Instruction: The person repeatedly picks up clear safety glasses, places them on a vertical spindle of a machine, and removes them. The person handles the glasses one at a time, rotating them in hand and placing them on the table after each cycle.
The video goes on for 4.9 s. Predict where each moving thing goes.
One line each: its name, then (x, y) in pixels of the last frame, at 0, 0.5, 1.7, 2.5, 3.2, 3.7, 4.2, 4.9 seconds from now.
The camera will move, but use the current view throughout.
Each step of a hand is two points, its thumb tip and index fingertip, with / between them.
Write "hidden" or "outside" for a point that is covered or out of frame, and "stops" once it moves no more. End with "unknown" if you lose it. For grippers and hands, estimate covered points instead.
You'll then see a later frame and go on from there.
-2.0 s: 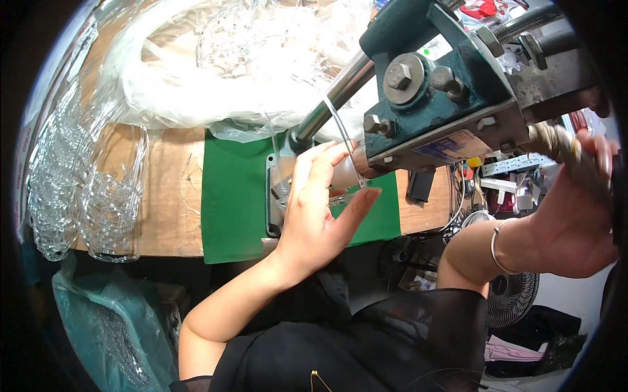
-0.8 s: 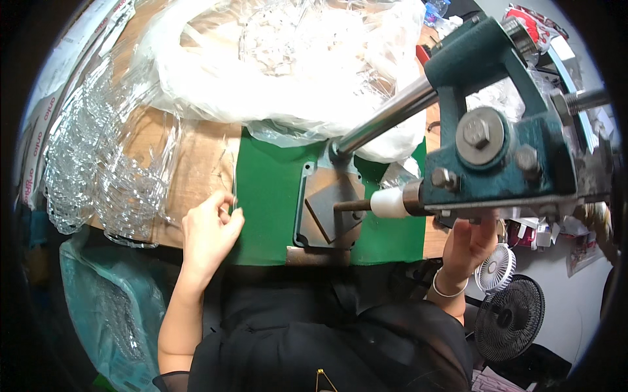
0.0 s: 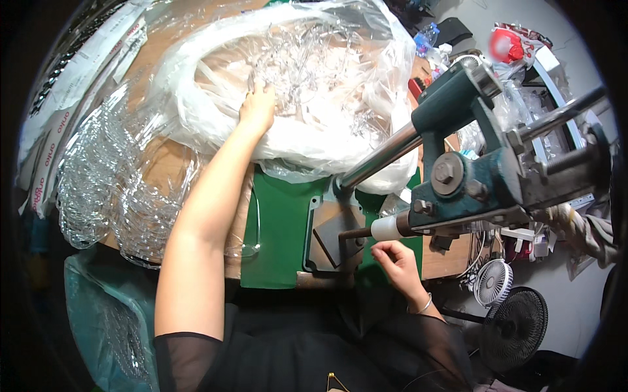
clear plastic glasses frame: (263, 80) (294, 179) (328, 269) (329, 270) (332, 272) (334, 273) (363, 223) (339, 204)
cloth-wrapped press lever: (589, 235) (589, 235) (589, 235) hidden hidden hidden (574, 220) hidden
left hand: (269, 102)/(269, 94) (296, 140)/(302, 137) (365, 316)/(361, 264) (366, 323)/(367, 270) (370, 325)/(370, 272) (369, 326)/(369, 269) (402, 249)/(379, 199) (374, 258)/(376, 223)
right hand: (377, 253)/(375, 250) (376, 251)/(380, 235) (363, 298)/(369, 293) (363, 301)/(370, 295) (363, 306)/(371, 295) (368, 305)/(374, 294) (584, 310)/(591, 260) unknown

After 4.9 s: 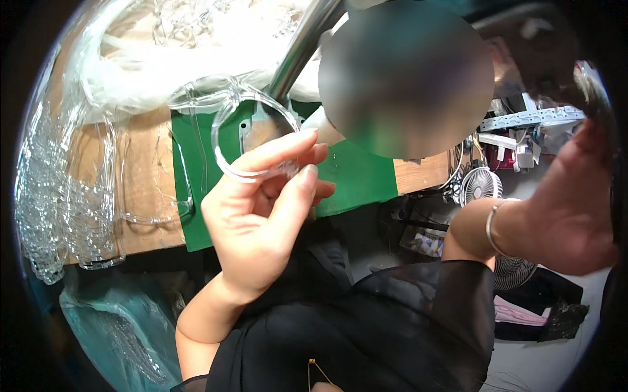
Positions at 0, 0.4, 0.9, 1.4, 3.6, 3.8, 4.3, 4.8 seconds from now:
clear plastic glasses frame: (237, 113) (231, 123) (255, 194) (260, 228) (267, 176) (201, 251) (161, 201) (169, 211)
cloth-wrapped press lever: hidden hidden hidden hidden (593, 120) (595, 131) (599, 154) (601, 174)
left hand: (313, 179)/(302, 126) (282, 209)/(272, 162) (249, 196)/(269, 196) (329, 254)/(311, 186) (341, 168)/(311, 103) (246, 248)/(212, 208) (209, 188)/(189, 172) (209, 26)/(212, 22)

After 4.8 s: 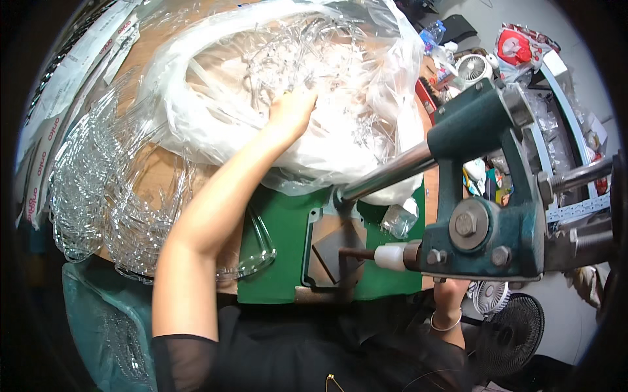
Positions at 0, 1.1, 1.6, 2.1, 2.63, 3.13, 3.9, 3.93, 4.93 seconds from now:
clear plastic glasses frame: (296, 86) (340, 276) (329, 286) (328, 284) (335, 289) (334, 291) (332, 291) (332, 291) (356, 248)
left hand: (309, 104)/(311, 99) (375, 327)/(361, 260) (369, 335)/(363, 278) (368, 335)/(369, 282) (370, 341)/(374, 286) (370, 344)/(372, 287) (369, 343)/(369, 288) (369, 343)/(369, 289) (393, 306)/(381, 233)
right hand: (431, 261)/(439, 248) (379, 253)/(384, 254) (365, 316)/(374, 310) (366, 316)/(372, 310) (369, 318)/(371, 313) (369, 319)/(374, 312) (365, 319)/(370, 314) (365, 320)/(370, 315) (487, 283)/(475, 266)

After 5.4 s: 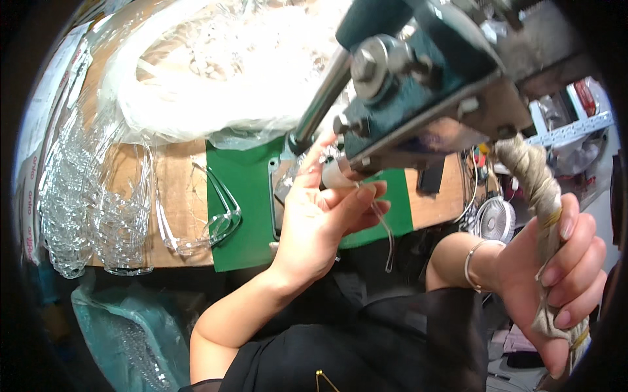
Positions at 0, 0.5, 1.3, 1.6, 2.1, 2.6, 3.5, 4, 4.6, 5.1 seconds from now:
clear plastic glasses frame: (319, 169) (269, 164) (306, 232) (297, 248) (292, 252) (290, 257) (292, 242) (318, 189) (268, 239) (211, 235)
cloth-wrapped press lever: (548, 220) (571, 114) (571, 114) (571, 114) (571, 114) (571, 114) (571, 114) (547, 215) (572, 119) (572, 119)
left hand: (367, 191)/(339, 147) (331, 243)/(320, 173) (295, 235)/(312, 200) (339, 271)/(329, 217) (339, 277)/(327, 218) (338, 282)/(326, 220) (340, 262)/(322, 196) (371, 186)/(347, 141) (306, 260)/(271, 210) (246, 232)/(230, 212)

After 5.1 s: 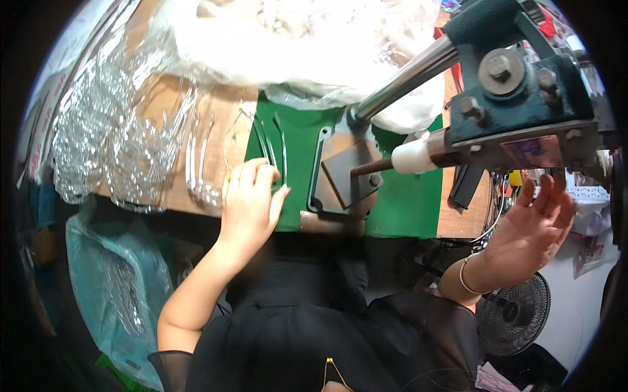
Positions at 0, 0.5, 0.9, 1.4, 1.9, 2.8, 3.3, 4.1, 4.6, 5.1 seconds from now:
clear plastic glasses frame: (218, 191) (229, 150) (236, 154) stops
clear plastic glasses frame: (216, 191) (232, 153) (238, 161) stops
clear plastic glasses frame: (245, 184) (237, 156) (240, 168) stops
clear plastic glasses frame: hidden hidden outside (298, 20) (253, 159) (312, 182) (325, 198) (332, 206) (342, 207) (376, 146)
cloth-wrapped press lever: (608, 174) (608, 174) (608, 174) (608, 174) (608, 174) hidden hidden hidden hidden (607, 196)
left hand: (281, 191)/(272, 165) (256, 157)/(260, 149) (290, 23)/(294, 9) outside (246, 95)/(260, 73) (367, 239)/(355, 171) (377, 257)/(372, 191) (378, 270)/(374, 202) (384, 273)/(379, 196) (427, 181)/(398, 120)
right hand: (550, 243)/(566, 193) (470, 179)/(488, 162) (429, 162)/(429, 159) (393, 199)/(395, 186) (408, 188)/(414, 174) (392, 174)/(397, 174) (364, 231)/(379, 226) (373, 242)/(380, 235) (391, 240)/(394, 230) unknown

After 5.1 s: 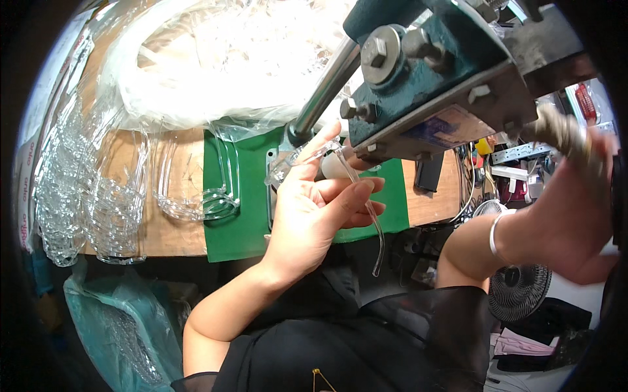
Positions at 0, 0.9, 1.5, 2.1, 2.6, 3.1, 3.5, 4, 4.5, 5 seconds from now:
clear plastic glasses frame: (312, 165) (282, 161) (257, 156) (301, 220) (286, 239) (296, 243) (296, 245) (298, 247) (317, 194) (327, 176)
cloth-wrapped press lever: (579, 147) (586, 139) (586, 139) (586, 139) (586, 139) (586, 139) (586, 139) (586, 139) (586, 139) (539, 222)
left hand: (366, 186)/(333, 133) (354, 209)/(337, 152) (293, 230)/(308, 203) (322, 250)/(320, 204) (338, 255)/(321, 204) (346, 271)/(331, 210) (346, 273)/(334, 213) (348, 276)/(337, 217) (374, 212)/(349, 160) (376, 179)/(357, 147)

